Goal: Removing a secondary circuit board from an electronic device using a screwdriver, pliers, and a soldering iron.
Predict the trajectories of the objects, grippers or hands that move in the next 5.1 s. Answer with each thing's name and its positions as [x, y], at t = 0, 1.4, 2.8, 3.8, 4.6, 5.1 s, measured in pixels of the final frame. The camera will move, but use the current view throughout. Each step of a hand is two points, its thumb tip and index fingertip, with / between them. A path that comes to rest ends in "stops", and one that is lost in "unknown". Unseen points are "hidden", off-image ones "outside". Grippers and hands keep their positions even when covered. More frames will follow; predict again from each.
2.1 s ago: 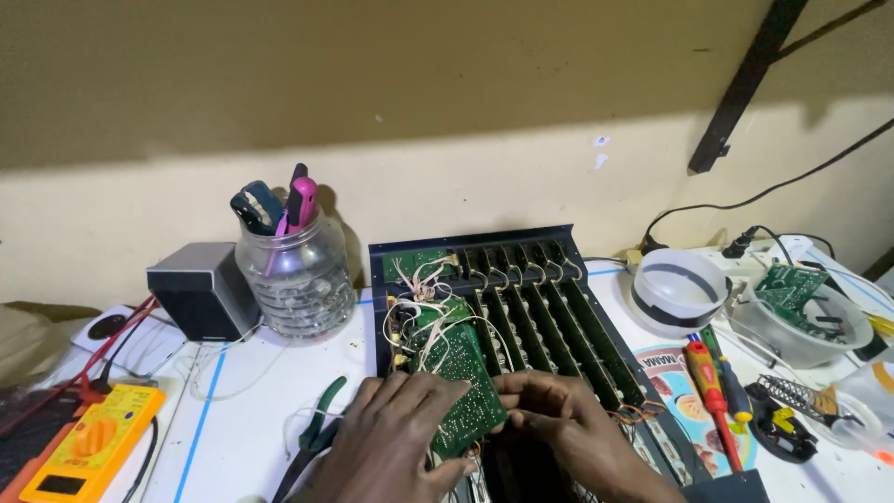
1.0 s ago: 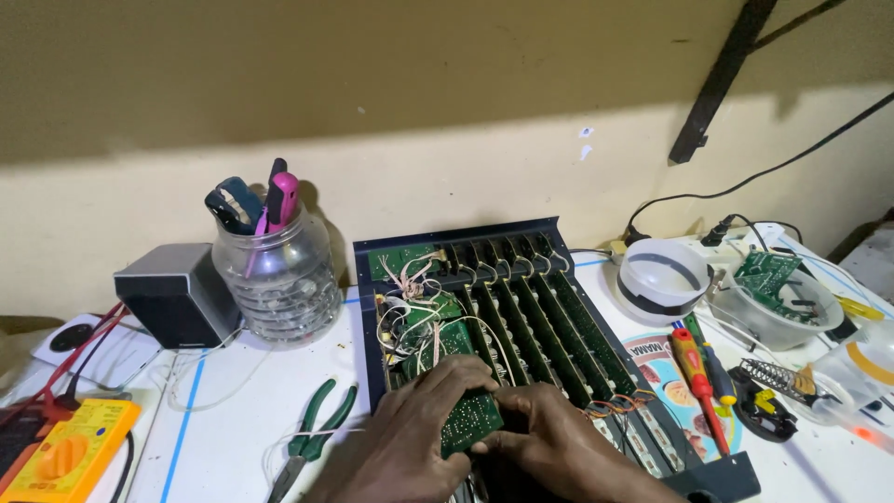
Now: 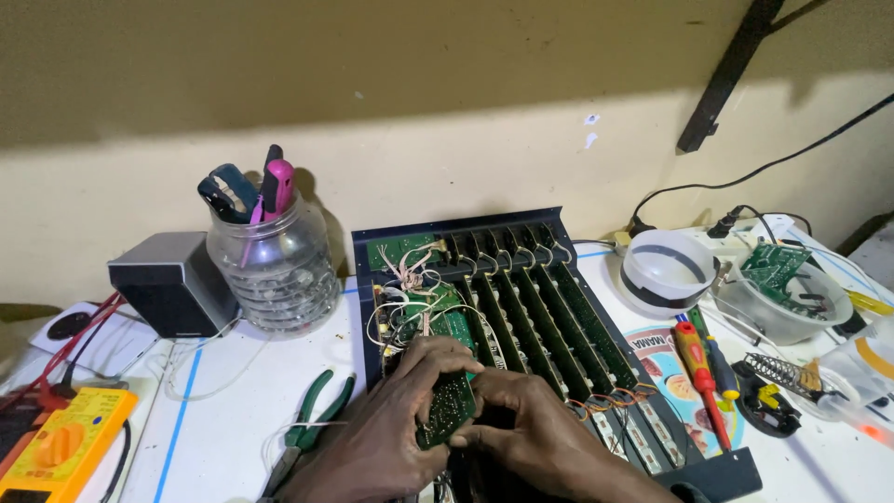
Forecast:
green and tan circuit board: [446, 398] [383, 366] [459, 382] [462, 386] [473, 396] [470, 388]
soldering iron with red light: [863, 426] [863, 426] [863, 426] [863, 426] [863, 426] outside
left hand: [472, 434]/[484, 374] [388, 415]/[358, 363] [354, 404]/[376, 358] [430, 360]/[424, 338] [438, 429]/[452, 426] [453, 415]/[450, 423]
right hand: [448, 438]/[478, 435] [468, 427]/[471, 421] [482, 392]/[485, 333] [469, 405]/[460, 358] [797, 465]/[801, 463] outside

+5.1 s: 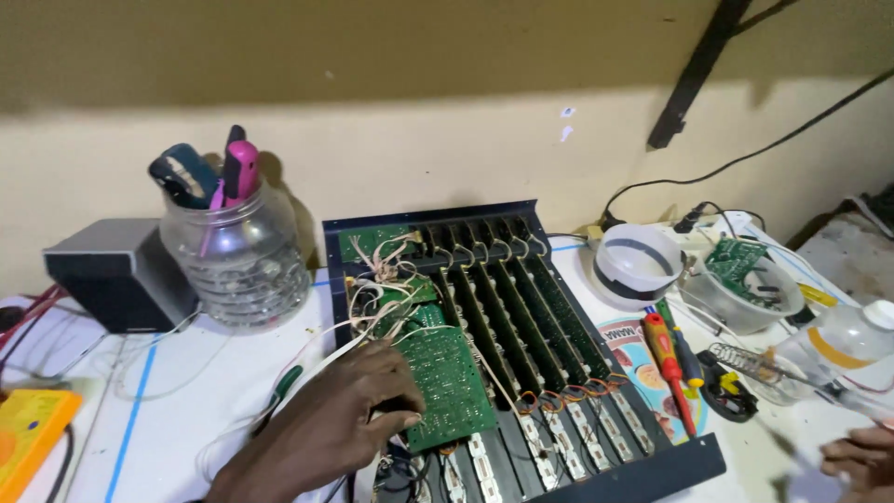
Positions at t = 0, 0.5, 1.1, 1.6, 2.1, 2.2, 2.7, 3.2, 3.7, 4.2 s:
soldering iron with red light: [866, 408] [731, 390] [483, 482] [470, 460] [423, 476] [416, 479] [395, 488] [402, 500] [421, 484] [417, 479]
right hand: [871, 448]/[860, 412] [737, 382]/[740, 364] [569, 473]/[555, 447] [526, 463]/[523, 448] [522, 468]/[512, 452] [525, 467]/[507, 453] [532, 467]/[504, 463] [530, 474]/[498, 468] [516, 475]/[503, 448] [513, 470]/[501, 444]

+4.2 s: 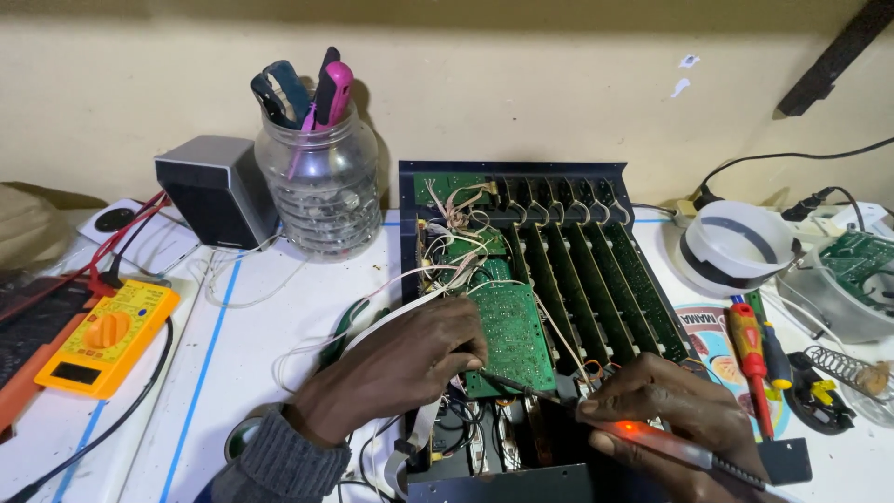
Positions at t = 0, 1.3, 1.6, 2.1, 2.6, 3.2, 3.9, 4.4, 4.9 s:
soldering iron with red light: [624, 428] [618, 424] [611, 434] [607, 446] [604, 438] [599, 440] [614, 437] [618, 440] [665, 433]
right hand: [588, 439]/[576, 412] [577, 436]/[566, 410] [575, 435]/[563, 420] [592, 465]/[563, 428] [566, 435]/[571, 427] [560, 438]/[566, 436] [576, 447]/[588, 444] [578, 444]/[588, 439] [624, 443]/[634, 427]

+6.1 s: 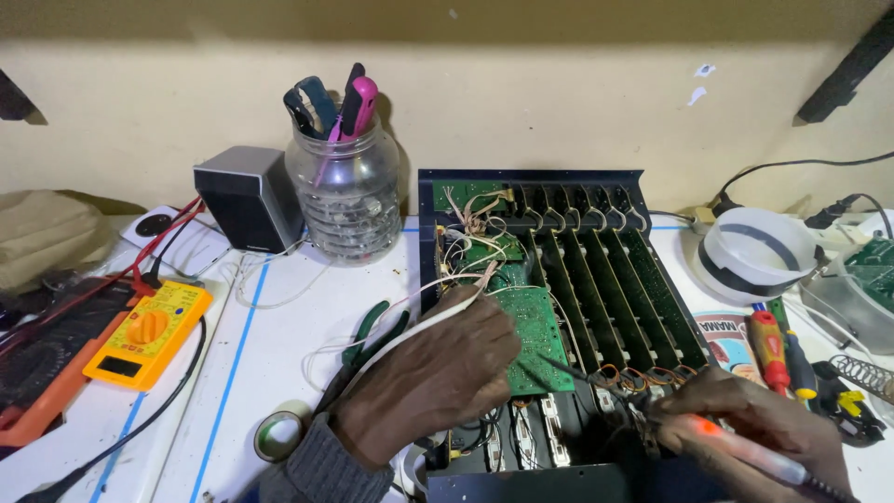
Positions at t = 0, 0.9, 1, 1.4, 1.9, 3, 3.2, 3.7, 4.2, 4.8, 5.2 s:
soldering iron with red light: [698, 426] [643, 448] [640, 447] [646, 432] [647, 435] [637, 435] [637, 435] [671, 421] [653, 417] [651, 415] [673, 389]
left hand: [508, 380]/[498, 376] [502, 364]/[501, 371] [503, 363]/[500, 370] [503, 362]/[500, 373] [500, 356]/[498, 369] [499, 356]/[497, 371] [500, 356]/[499, 370] [490, 344]/[492, 351] [491, 344]/[489, 349] [493, 344]/[488, 350] [481, 325]/[482, 330]
right hand: [692, 433]/[663, 408] [603, 447]/[610, 435] [602, 446]/[607, 433] [611, 426]/[615, 428] [615, 439]/[613, 426] [602, 444]/[603, 423] [604, 443]/[598, 421] [639, 414]/[637, 408] [618, 404]/[624, 411] [619, 405]/[618, 409] [661, 383]/[646, 380]

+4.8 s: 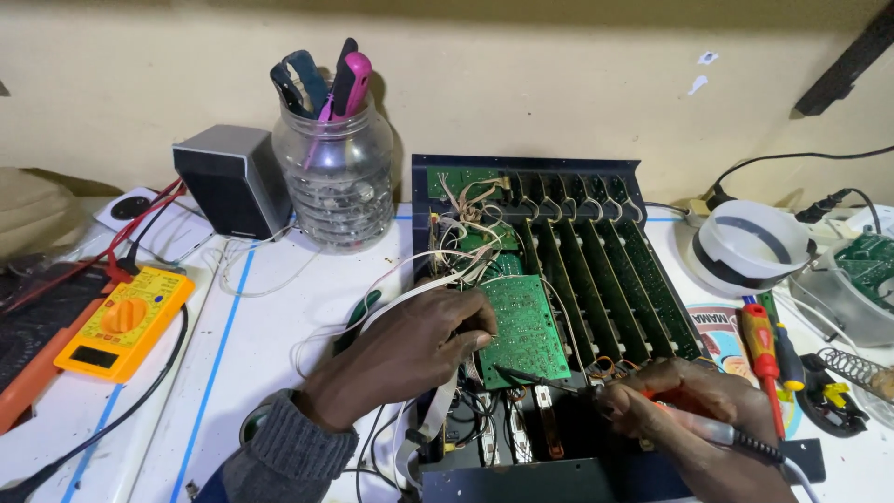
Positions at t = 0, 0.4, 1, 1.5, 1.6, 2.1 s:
green and tan circuit board: [518, 331] [514, 331] [519, 328] [525, 320] [526, 316] [464, 270]
soldering iron with red light: [650, 409] [672, 384] [728, 385] stops
left hand: [491, 337]/[485, 342] [478, 317]/[480, 322] [411, 300]/[445, 261] [561, 385]/[538, 277] [555, 372]/[540, 272] [452, 269]/[480, 227]
right hand: [618, 400]/[616, 403] [661, 377]/[646, 374] [739, 386]/[723, 381] [743, 374]/[725, 368] [742, 371]/[723, 366] [752, 363]/[729, 369]

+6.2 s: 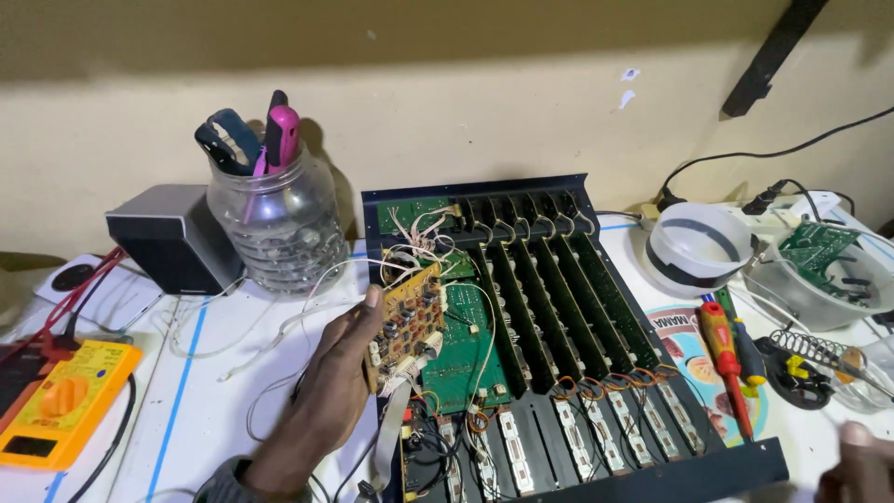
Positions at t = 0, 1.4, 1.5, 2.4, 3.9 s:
green and tan circuit board: [407, 323] [414, 319] [409, 317] [407, 306] [427, 319]
left hand: [374, 295]/[375, 291] [420, 324]/[444, 306] [410, 317]/[430, 314] [400, 309]/[413, 319] [431, 332]/[445, 287]

